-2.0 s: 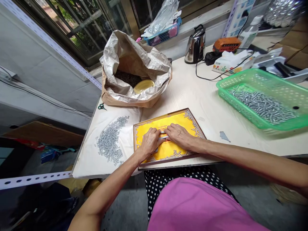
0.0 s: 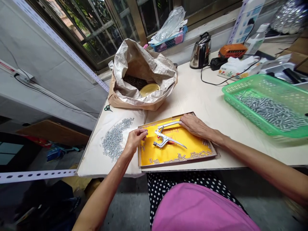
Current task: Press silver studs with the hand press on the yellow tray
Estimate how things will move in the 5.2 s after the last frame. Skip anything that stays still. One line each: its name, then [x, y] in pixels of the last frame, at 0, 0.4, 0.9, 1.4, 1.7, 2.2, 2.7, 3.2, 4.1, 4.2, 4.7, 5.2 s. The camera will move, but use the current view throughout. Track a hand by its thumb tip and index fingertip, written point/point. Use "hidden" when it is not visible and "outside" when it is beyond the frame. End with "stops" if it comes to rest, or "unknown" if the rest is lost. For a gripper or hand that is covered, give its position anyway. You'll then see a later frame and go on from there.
silver hand press pliers: [166, 135] [169, 136] [169, 136] [168, 137] [168, 137] [168, 138] [174, 137] [172, 136] [163, 128] [166, 127] [170, 136] [171, 138]
left hand: [149, 133]/[148, 132] [162, 138]/[162, 138] [160, 141]/[160, 142] [160, 143]/[160, 147] [161, 143]/[159, 148] [160, 143]/[158, 147] [180, 143]/[178, 132] [179, 140]/[178, 135] [151, 132]/[152, 127] [153, 136]/[154, 133] [162, 159]/[161, 156] [117, 141]/[120, 140]
right hand: [179, 123]/[182, 125] [182, 124]/[185, 126] [182, 123]/[183, 124] [181, 123]/[179, 122] [177, 141]/[176, 122] [180, 144]/[178, 127] [180, 144]/[176, 130] [179, 139]/[179, 131] [182, 120]/[183, 122] [187, 120]/[187, 121] [193, 134]/[194, 134] [192, 136]/[193, 136]

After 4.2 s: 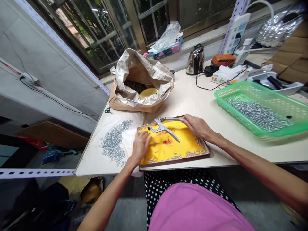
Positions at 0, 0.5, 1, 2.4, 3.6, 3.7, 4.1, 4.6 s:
silver hand press pliers: [163, 128] [167, 136] [168, 139] [169, 145] [160, 142] [160, 142] [160, 142] [165, 141]
left hand: [150, 136]/[151, 133] [159, 158]/[158, 155] [116, 142]/[119, 140] [122, 144]/[123, 145] [124, 150]/[122, 153] [121, 151]/[122, 152] [116, 150]/[117, 149] [155, 143]/[154, 144]
right hand: [182, 120]/[183, 122] [188, 133]/[189, 134] [187, 136]/[188, 136] [181, 134]/[185, 136] [120, 149]/[124, 151] [120, 148]/[123, 151] [134, 144]/[134, 142] [172, 147]/[174, 147]

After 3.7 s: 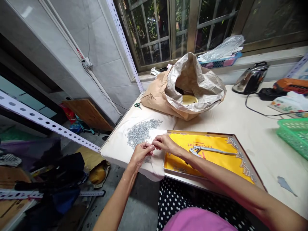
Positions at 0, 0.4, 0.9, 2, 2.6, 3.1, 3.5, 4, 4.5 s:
left hand: [156, 146]/[152, 148] [150, 143]/[148, 142] [191, 152]/[187, 152] [194, 159]/[188, 159] [197, 161]/[190, 161] [198, 160]/[189, 162] [201, 158]/[200, 146] [203, 153]/[202, 150] [207, 159]/[205, 161]
right hand: [152, 143]/[153, 147] [169, 144]/[167, 142] [208, 163]/[210, 164] [208, 156]/[205, 159] [208, 157]/[205, 158] [207, 158]/[200, 138] [208, 157]/[202, 141] [211, 151]/[208, 152] [211, 143]/[211, 144]

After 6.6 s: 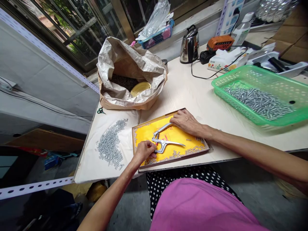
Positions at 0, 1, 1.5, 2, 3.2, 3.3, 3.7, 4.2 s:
silver hand press pliers: [163, 139] [164, 144] [169, 140] [165, 141] [158, 136] [158, 136] [159, 138] [159, 139]
left hand: [157, 147]/[155, 149] [160, 151]/[156, 153] [171, 148]/[171, 138] [173, 140]/[169, 140] [168, 143]/[168, 136] [157, 143]/[158, 137] [141, 150]/[144, 148] [119, 144]/[122, 142]
right hand: [172, 122]/[173, 124] [173, 152]/[168, 132] unknown

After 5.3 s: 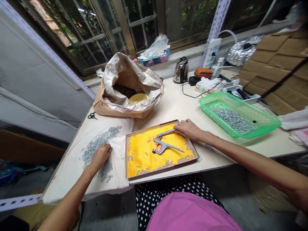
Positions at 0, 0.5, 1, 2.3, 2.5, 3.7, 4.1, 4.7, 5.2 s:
silver hand press pliers: [164, 142] [158, 140] [159, 141] [154, 147] [154, 147] [159, 144] [160, 145] [153, 146] [152, 148]
right hand: [175, 131]/[177, 132] [162, 142]/[167, 138] [169, 143]/[168, 144] [165, 148]/[164, 150] [165, 149]/[164, 150] [166, 149]/[165, 138] [166, 142]/[166, 143] [165, 136]/[166, 138] [166, 135]/[168, 138]

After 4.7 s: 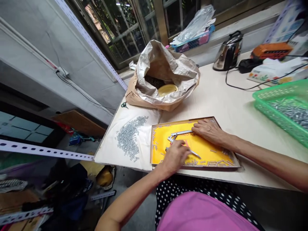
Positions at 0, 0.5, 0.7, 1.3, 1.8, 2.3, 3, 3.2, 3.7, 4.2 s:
left hand: [187, 150]/[187, 149] [139, 134]/[140, 136] [153, 133]/[152, 134] [167, 142]/[163, 141] [170, 141]/[167, 142] [175, 147]/[172, 148] [181, 152]/[175, 153] [181, 152]/[175, 152] [182, 152]/[175, 153] [187, 148]/[184, 139]
right hand: [195, 131]/[196, 134] [196, 131]/[198, 135] [180, 129]/[180, 130] [169, 129]/[170, 133] [186, 151]/[187, 149] [196, 149]/[191, 149] [193, 148]/[191, 146] [193, 152]/[189, 137] [190, 145]/[191, 133] [191, 146]/[193, 135]

